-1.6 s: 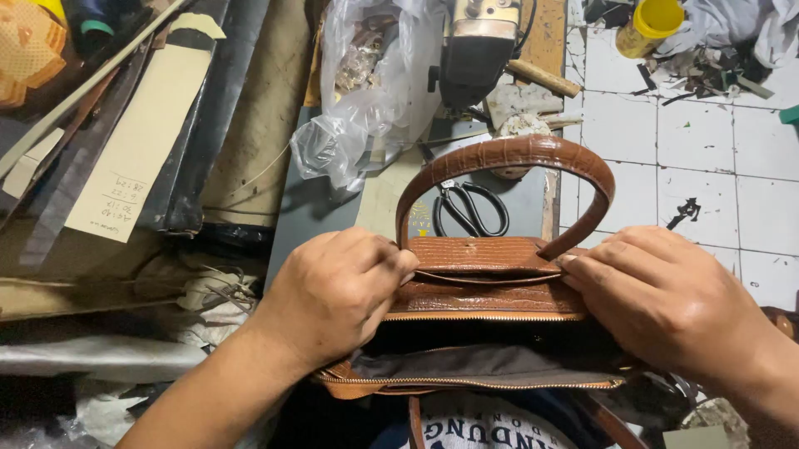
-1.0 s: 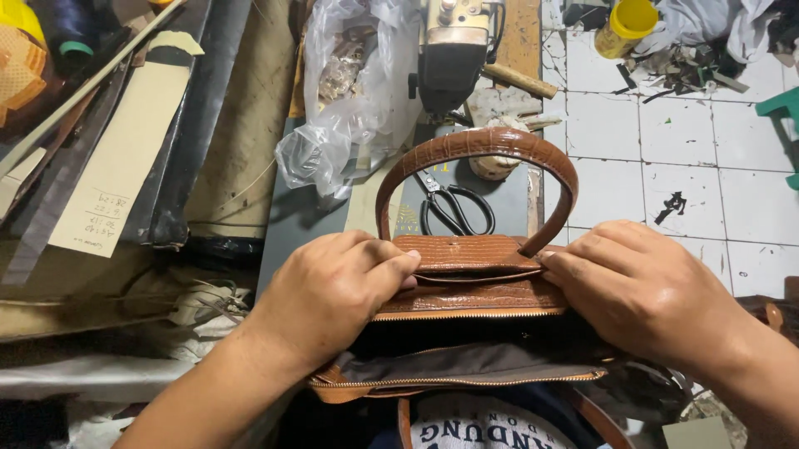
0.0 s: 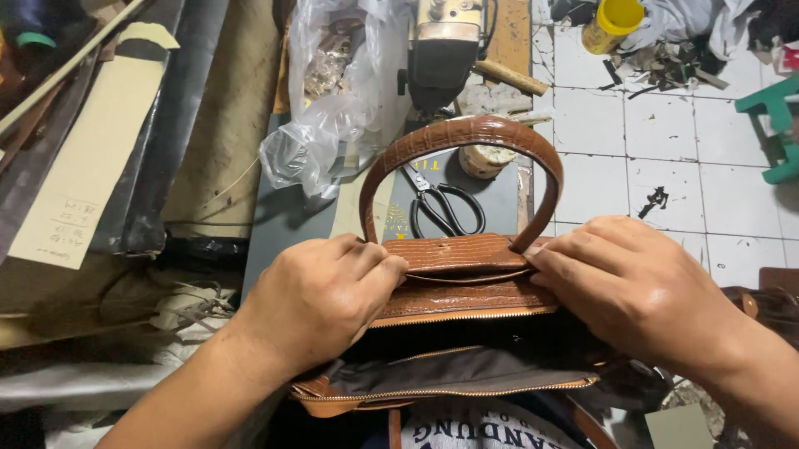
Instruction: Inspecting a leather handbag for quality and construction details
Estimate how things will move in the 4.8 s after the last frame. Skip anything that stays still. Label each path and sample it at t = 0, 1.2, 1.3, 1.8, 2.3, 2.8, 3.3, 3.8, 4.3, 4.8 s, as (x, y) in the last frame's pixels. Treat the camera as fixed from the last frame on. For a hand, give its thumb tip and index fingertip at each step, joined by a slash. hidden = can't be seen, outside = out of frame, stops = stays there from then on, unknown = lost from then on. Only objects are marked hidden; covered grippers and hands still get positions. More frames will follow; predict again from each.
left hand: (388, 270)/(385, 277) (387, 267)/(388, 267) (386, 267)/(384, 272) (400, 259)/(397, 269) (385, 262)/(384, 280) (400, 274)/(385, 280) (380, 269)/(386, 282) (435, 267)/(427, 280) (440, 262)/(428, 272) (441, 260)/(432, 270)
right hand: (542, 283)/(537, 253) (528, 279)/(507, 252) (521, 277)/(506, 251) (508, 273)/(504, 256) (505, 270)/(510, 259) (514, 275)/(493, 247) (506, 266)/(490, 244) (508, 266)/(490, 241) (497, 264)/(494, 252) (486, 266)/(475, 242)

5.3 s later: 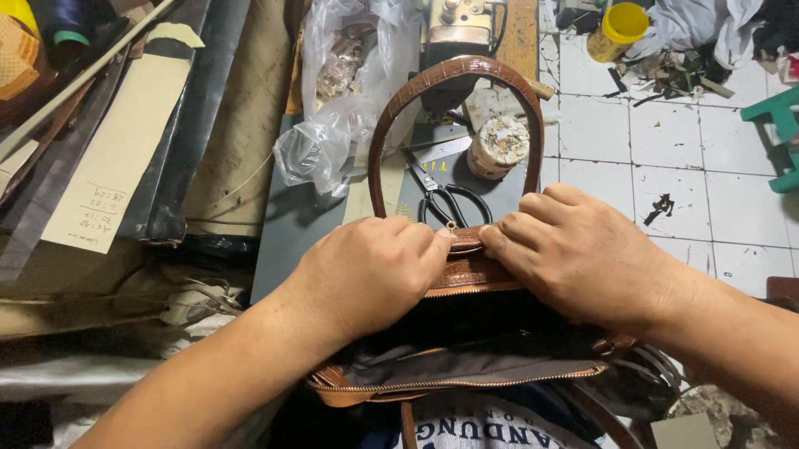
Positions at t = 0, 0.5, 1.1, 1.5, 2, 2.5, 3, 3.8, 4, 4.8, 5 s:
brown leather handbag: (462, 299) (464, 301) (464, 301) (466, 300) (464, 300) (460, 299) (455, 300) (450, 309) (450, 311) (447, 310) (444, 309)
left hand: (433, 244)/(425, 255) (424, 249)/(424, 269) (443, 245)/(436, 259) (440, 245)/(428, 263) (411, 253)/(404, 263) (416, 248)/(407, 261) (398, 254)/(393, 260) (378, 264)/(377, 250) (350, 265)/(337, 266) (340, 283)/(337, 246) (337, 275)/(336, 256)
right hand: (503, 256)/(485, 229) (501, 252)/(486, 232) (483, 254)/(472, 228) (475, 255)/(483, 248) (476, 257)/(462, 235) (454, 254)/(467, 248) (445, 256)/(439, 238) (407, 253)/(431, 255) (402, 264)/(403, 244) (386, 261)/(408, 255) (375, 267)/(400, 255)

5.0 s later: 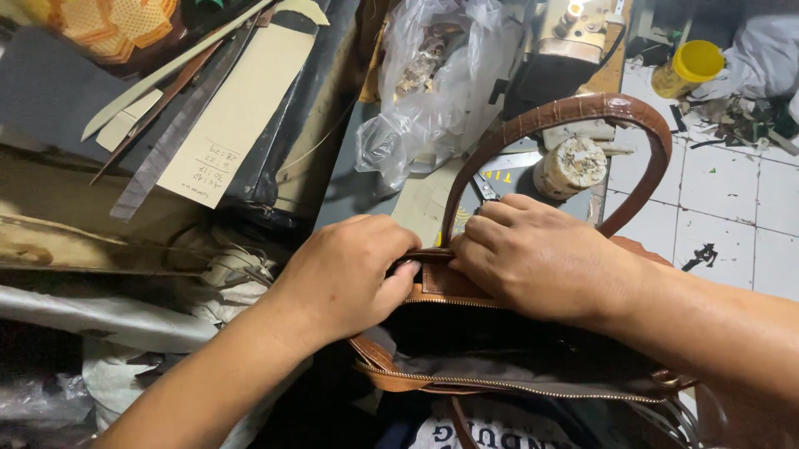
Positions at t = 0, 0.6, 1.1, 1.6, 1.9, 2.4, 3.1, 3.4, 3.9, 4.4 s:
brown leather handbag: (518, 323) (513, 327) (517, 318) (529, 316) (539, 310) (528, 309) (539, 313) (532, 316) (520, 315) (515, 317)
left hand: (411, 269)/(412, 250) (427, 259)/(414, 262) (430, 262)/(417, 261) (495, 264)/(510, 239) (510, 269)/(542, 247) (528, 252)/(529, 263) (552, 277)/(542, 265) (557, 266)/(546, 259) (552, 272)/(547, 258) (553, 265)/(542, 259)
right hand: (453, 268)/(477, 260) (459, 259)/(475, 263) (493, 260)/(506, 259) (525, 258)/(542, 260) (606, 288)/(610, 257) (597, 264)/(599, 257) (676, 270)/(672, 246) (644, 251)/(665, 269) (629, 263)/(633, 260) (613, 262)/(621, 265)

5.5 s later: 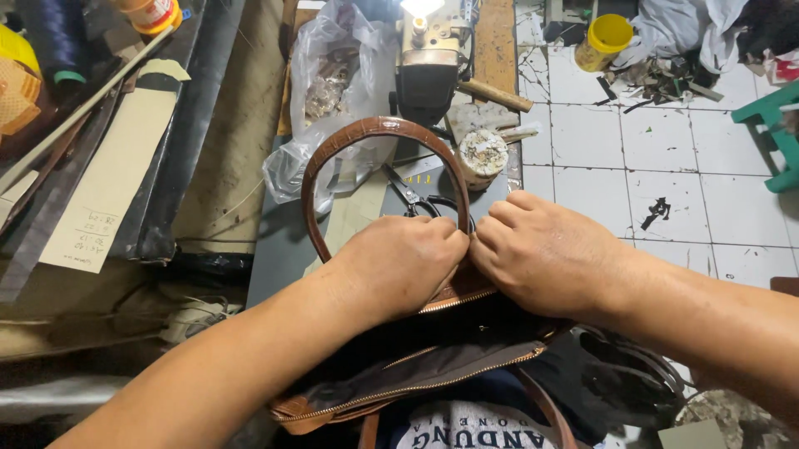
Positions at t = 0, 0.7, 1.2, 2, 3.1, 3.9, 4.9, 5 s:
brown leather handbag: (424, 317) (421, 316) (420, 322) (410, 326) (404, 327) stops
left hand: (454, 261)/(443, 258) (391, 278)/(394, 281) (351, 296)/(346, 301) (303, 304)/(308, 303) (285, 333)/(270, 320) (269, 335)/(282, 321) (275, 335)/(280, 329) (276, 333)/(278, 327)
right hand: (485, 252)/(502, 260) (485, 269)/(490, 255) (505, 279)/(489, 258) (517, 276)/(494, 255) (498, 262)/(495, 244) (504, 271)/(485, 246) (478, 262)/(488, 258) (481, 258)/(485, 254)

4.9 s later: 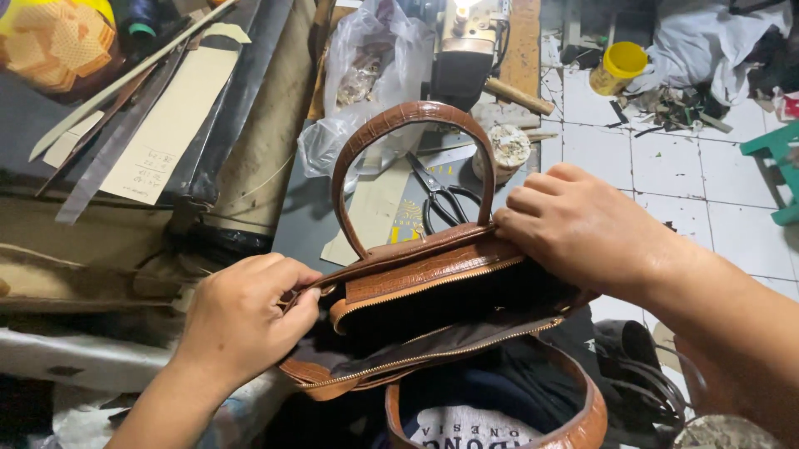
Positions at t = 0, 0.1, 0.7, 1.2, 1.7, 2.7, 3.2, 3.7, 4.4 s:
brown leather handbag: (431, 293) (431, 291) (441, 289) (446, 282) (448, 285) (453, 287) (451, 299) (451, 295) (425, 294)
left hand: (308, 291)/(312, 286) (309, 289)/(311, 283) (308, 289)/(313, 277) (316, 280)/(333, 242) (410, 249)/(413, 256) (478, 238)/(462, 230) (481, 243)/(462, 236) (419, 258)/(407, 258) (299, 276)/(310, 258)
right hand: (507, 237)/(516, 234) (510, 233)/(515, 230) (509, 241)/(516, 234) (502, 239)/(512, 236) (495, 240)/(513, 234) (512, 217)/(543, 229) (550, 196)/(535, 189) (512, 238)/(512, 224) (500, 265)/(475, 239)

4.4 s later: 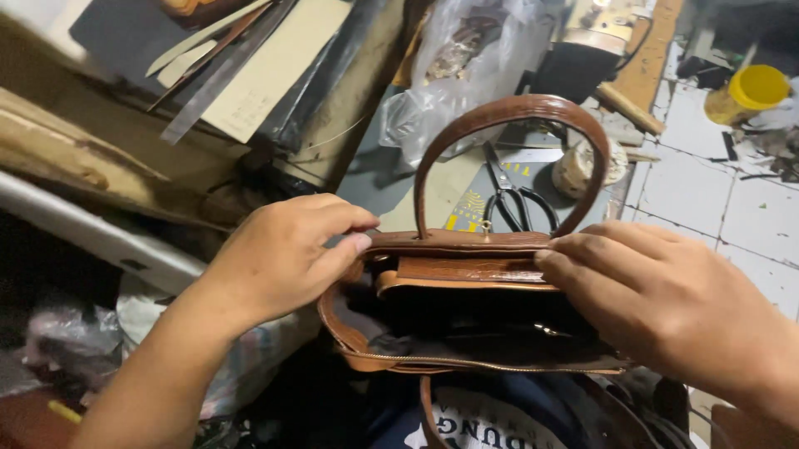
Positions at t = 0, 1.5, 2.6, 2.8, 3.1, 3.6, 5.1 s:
brown leather handbag: (481, 293) (480, 301) (532, 336) (517, 338) (504, 338) (500, 313) (533, 314)
left hand: (361, 241)/(375, 226) (425, 261)/(402, 256) (419, 205)/(427, 184) (410, 220)/(421, 201) (396, 247)/(405, 218) (402, 253)/(407, 221) (627, 298)/(655, 282)
right hand: (570, 288)/(551, 254) (522, 267)/(509, 250) outside/(646, 431) outside/(666, 421) (701, 394)/(723, 352) (722, 334)/(765, 316) (712, 313)/(707, 284)

